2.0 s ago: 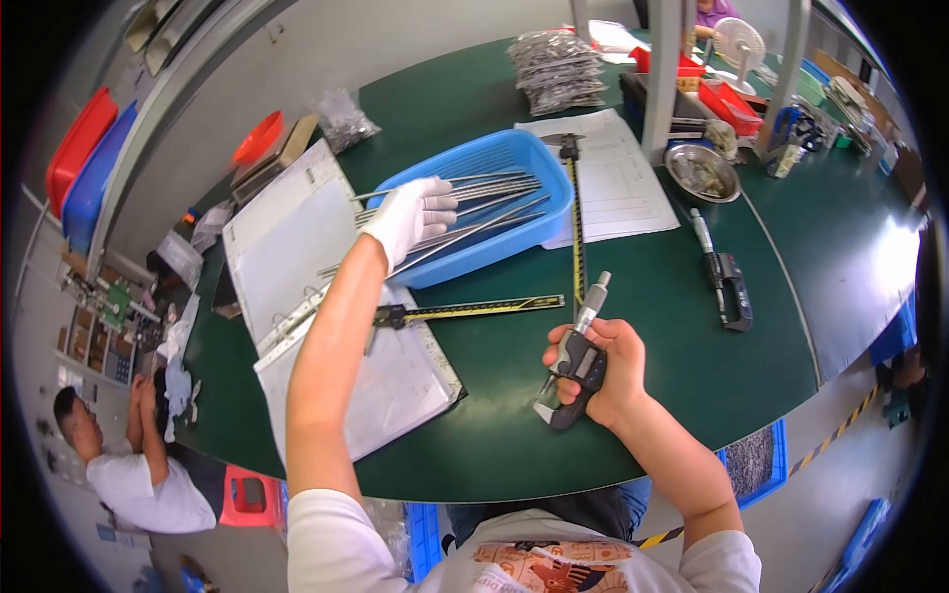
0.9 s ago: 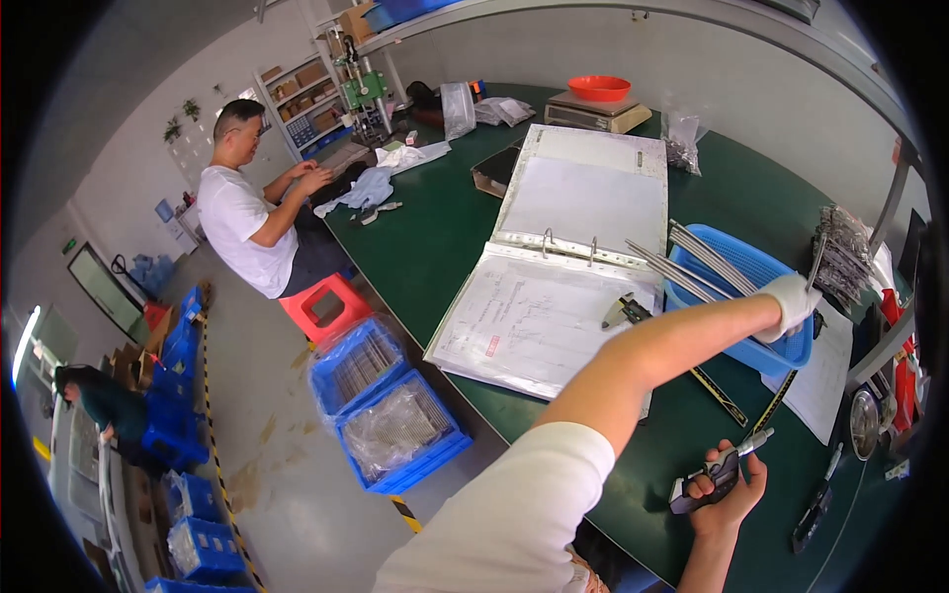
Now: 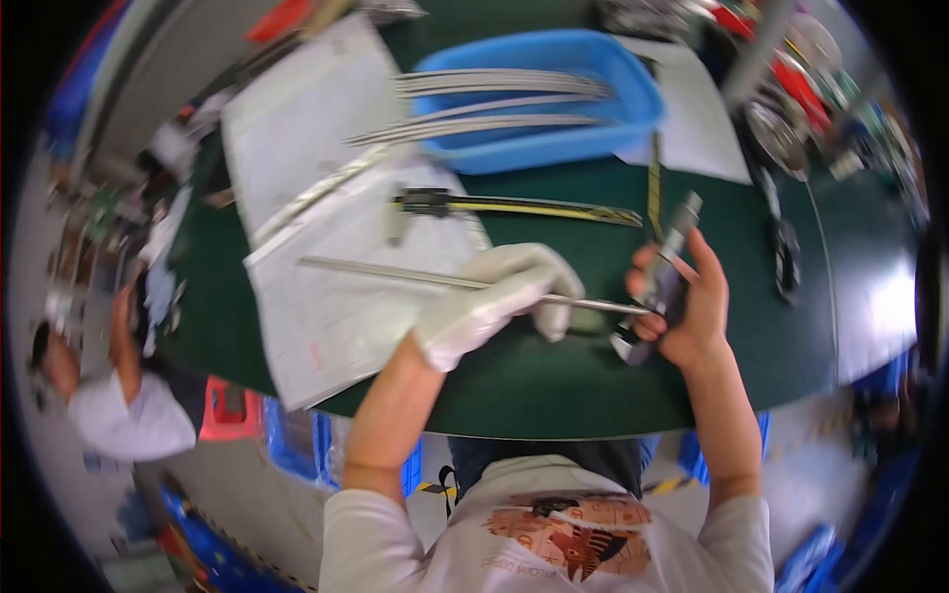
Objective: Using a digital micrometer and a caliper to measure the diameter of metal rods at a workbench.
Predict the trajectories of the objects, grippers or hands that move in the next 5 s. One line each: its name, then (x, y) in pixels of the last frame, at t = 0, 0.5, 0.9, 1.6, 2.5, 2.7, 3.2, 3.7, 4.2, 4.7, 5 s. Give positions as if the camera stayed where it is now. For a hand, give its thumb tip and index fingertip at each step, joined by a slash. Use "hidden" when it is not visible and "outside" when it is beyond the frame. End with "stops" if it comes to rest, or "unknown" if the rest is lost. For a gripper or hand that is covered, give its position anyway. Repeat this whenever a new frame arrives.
digital micrometer: (663, 285) (669, 311) stops
single metal rod: (477, 285) (519, 321) stops
left hand: (550, 274)/(567, 291) (575, 326)/(575, 348) (577, 335)/(575, 355) (574, 335)/(572, 353) unknown
right hand: (702, 230)/(646, 260) (695, 252)/(641, 291) (692, 251)/(629, 297) (685, 253)/(633, 299) (687, 252)/(628, 299) (688, 251)/(627, 301) (688, 253)/(629, 298) (692, 249)/(630, 303) stops

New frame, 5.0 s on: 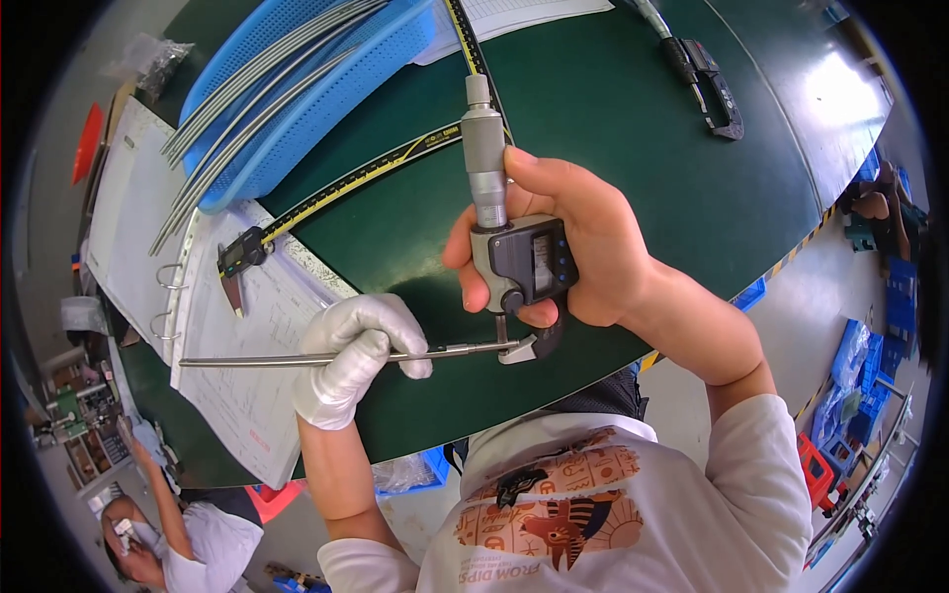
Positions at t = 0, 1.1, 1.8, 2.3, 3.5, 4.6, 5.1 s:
digital micrometer: (513, 254) (516, 251) (518, 251) (513, 251) (540, 200) (548, 190) (537, 195)
single metal rod: (348, 359) (348, 360) (347, 362) (346, 357) (320, 328) hidden hidden
left hand: (377, 339)/(408, 349) (377, 340)/(405, 352) (374, 340)/(402, 352) (372, 335)/(399, 348) (328, 287)/(365, 288) (236, 75)/(277, 63) (234, 75)/(240, 71)
right hand: (518, 141)/(460, 261) (511, 143)/(466, 262) (516, 138)/(467, 264) (517, 133)/(462, 257) (554, 110)/(488, 192) (569, 111)/(498, 172) (558, 117)/(492, 176)

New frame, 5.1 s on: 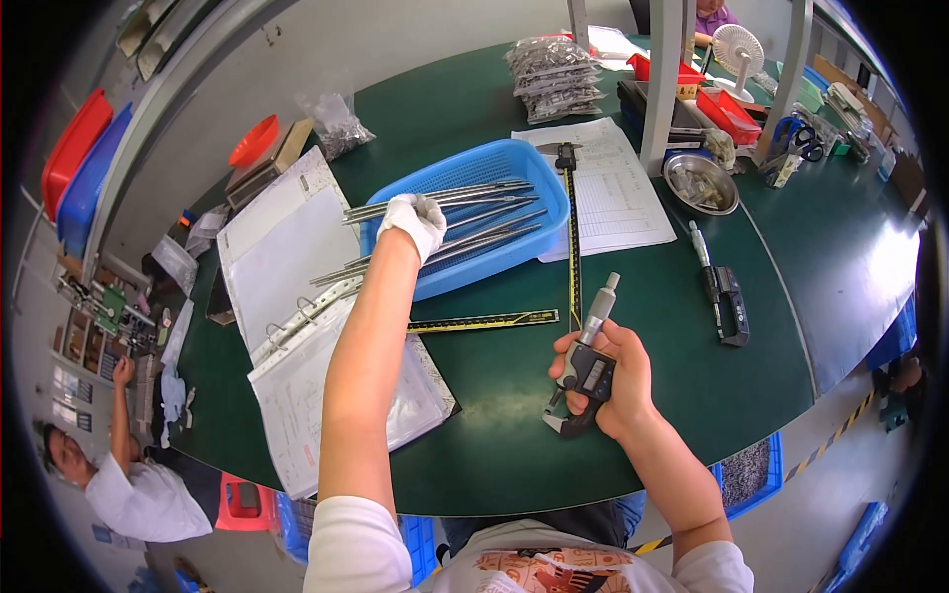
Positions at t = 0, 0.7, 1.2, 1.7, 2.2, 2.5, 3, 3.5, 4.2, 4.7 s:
digital micrometer: (586, 365) (584, 357) (577, 362) (538, 366) (577, 372) (576, 381) (574, 384) stops
pair of metal rods: (433, 206) (402, 192) (475, 346) (462, 369) (422, 417) (441, 419) stops
left hand: (410, 195)/(416, 196) (360, 200)/(373, 203) (362, 345)/(375, 332) (357, 351)/(369, 324) (347, 366)/(354, 391) (374, 364)/(380, 392) (373, 362)/(384, 396) (372, 361)/(382, 396) stops
right hand: (611, 320)/(563, 347) (611, 309)/(562, 338) (562, 334)/(549, 343) (519, 362)/(519, 364) (606, 316)/(548, 358) (606, 321)/(548, 368) (601, 328)/(545, 379) (600, 326)/(540, 378) (589, 329)/(540, 383) (596, 324)/(533, 384)

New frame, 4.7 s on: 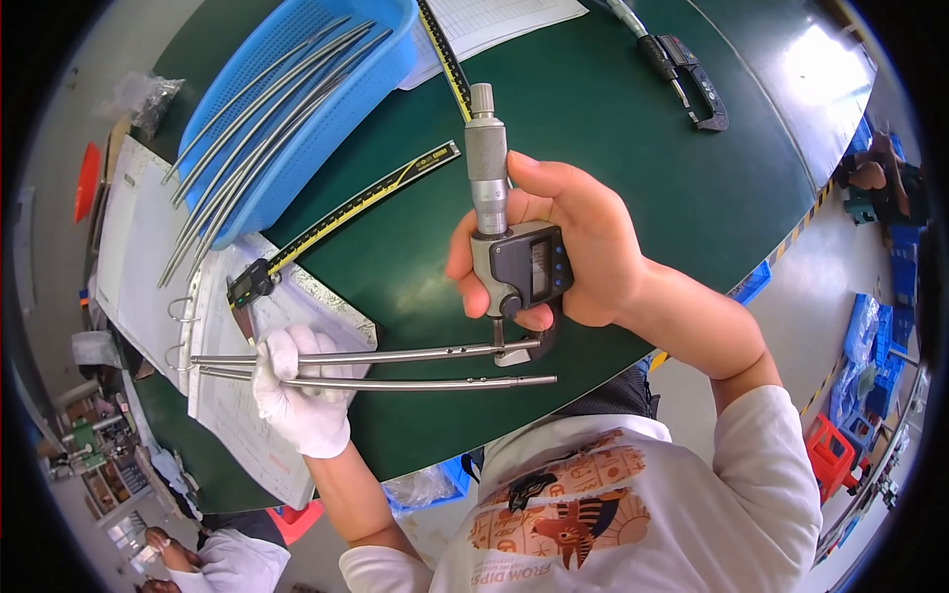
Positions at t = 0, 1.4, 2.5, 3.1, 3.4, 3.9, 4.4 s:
left hand: (250, 344)/(281, 379) (255, 348)/(280, 378) (236, 355)/(271, 385) stops

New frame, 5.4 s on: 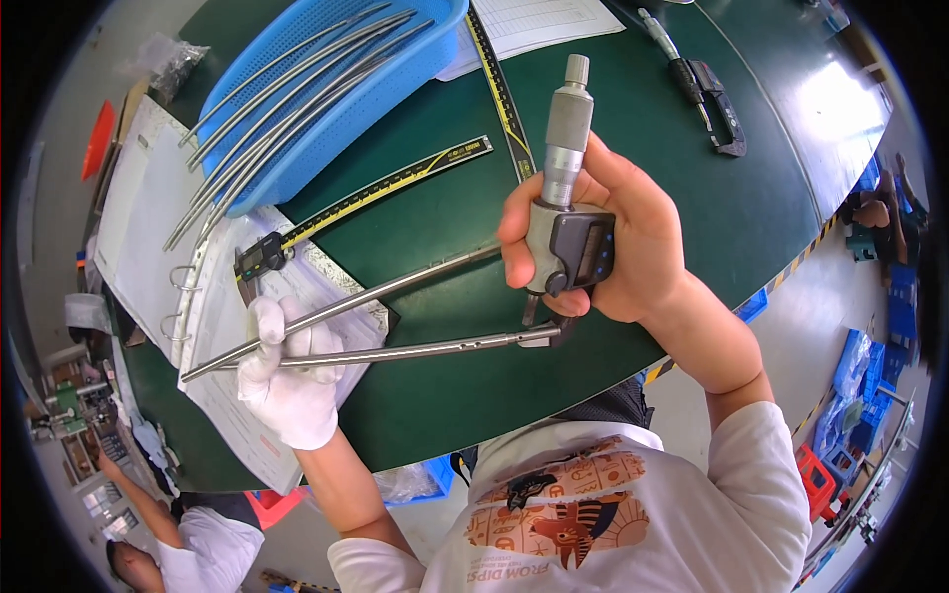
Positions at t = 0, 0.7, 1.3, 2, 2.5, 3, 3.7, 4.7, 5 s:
digital micrometer: (566, 237) (549, 261) (539, 265) (544, 263) (547, 258) (546, 263) (550, 256) (557, 240) (717, 111)
pair of metal rods: (371, 326) (371, 330) (375, 331) (376, 331) (369, 327) (369, 329) (366, 328) (350, 325) (305, 377)
left hand: (258, 345)/(269, 339) (283, 342)/(288, 337) (275, 339)/(283, 337) (271, 339)/(278, 341) (262, 338)/(272, 338) (265, 340)/(273, 341) (258, 339)/(266, 343) (256, 330)/(267, 336) (267, 334)/(340, 370)
right hand: (594, 129)/(509, 230) (560, 157)/(496, 268) (545, 159)/(488, 279) (545, 160)/(492, 277) (551, 155)/(495, 268) (549, 155)/(495, 279) (549, 158)/(503, 272) (571, 129)/(514, 243) (741, 71)/(701, 71)

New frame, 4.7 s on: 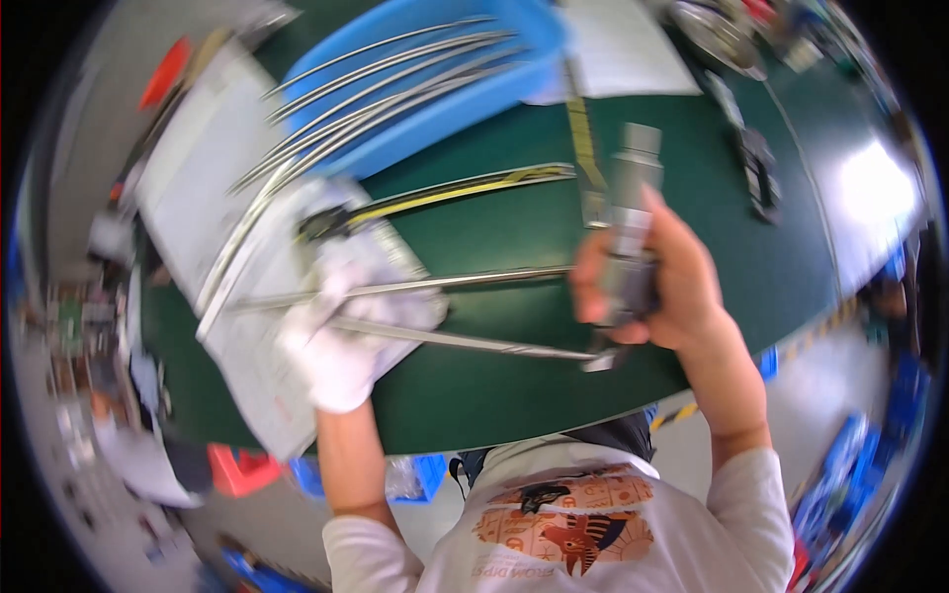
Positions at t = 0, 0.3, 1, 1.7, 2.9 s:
digital micrometer: (629, 274) (773, 189) (739, 161) (746, 159) (449, 197)
pair of metal rods: (415, 310) (361, 350) (561, 368) (555, 309) (560, 282)
left hand: (319, 292)/(327, 301) (336, 299)/(399, 350) (582, 351)/(598, 353) (557, 288)/(609, 318) (564, 254)/(616, 291)
right hand: (658, 181)/(591, 268) (799, 156)/(766, 151) (763, 141)/(726, 124) (767, 143)/(730, 119) (452, 261)/(415, 154)

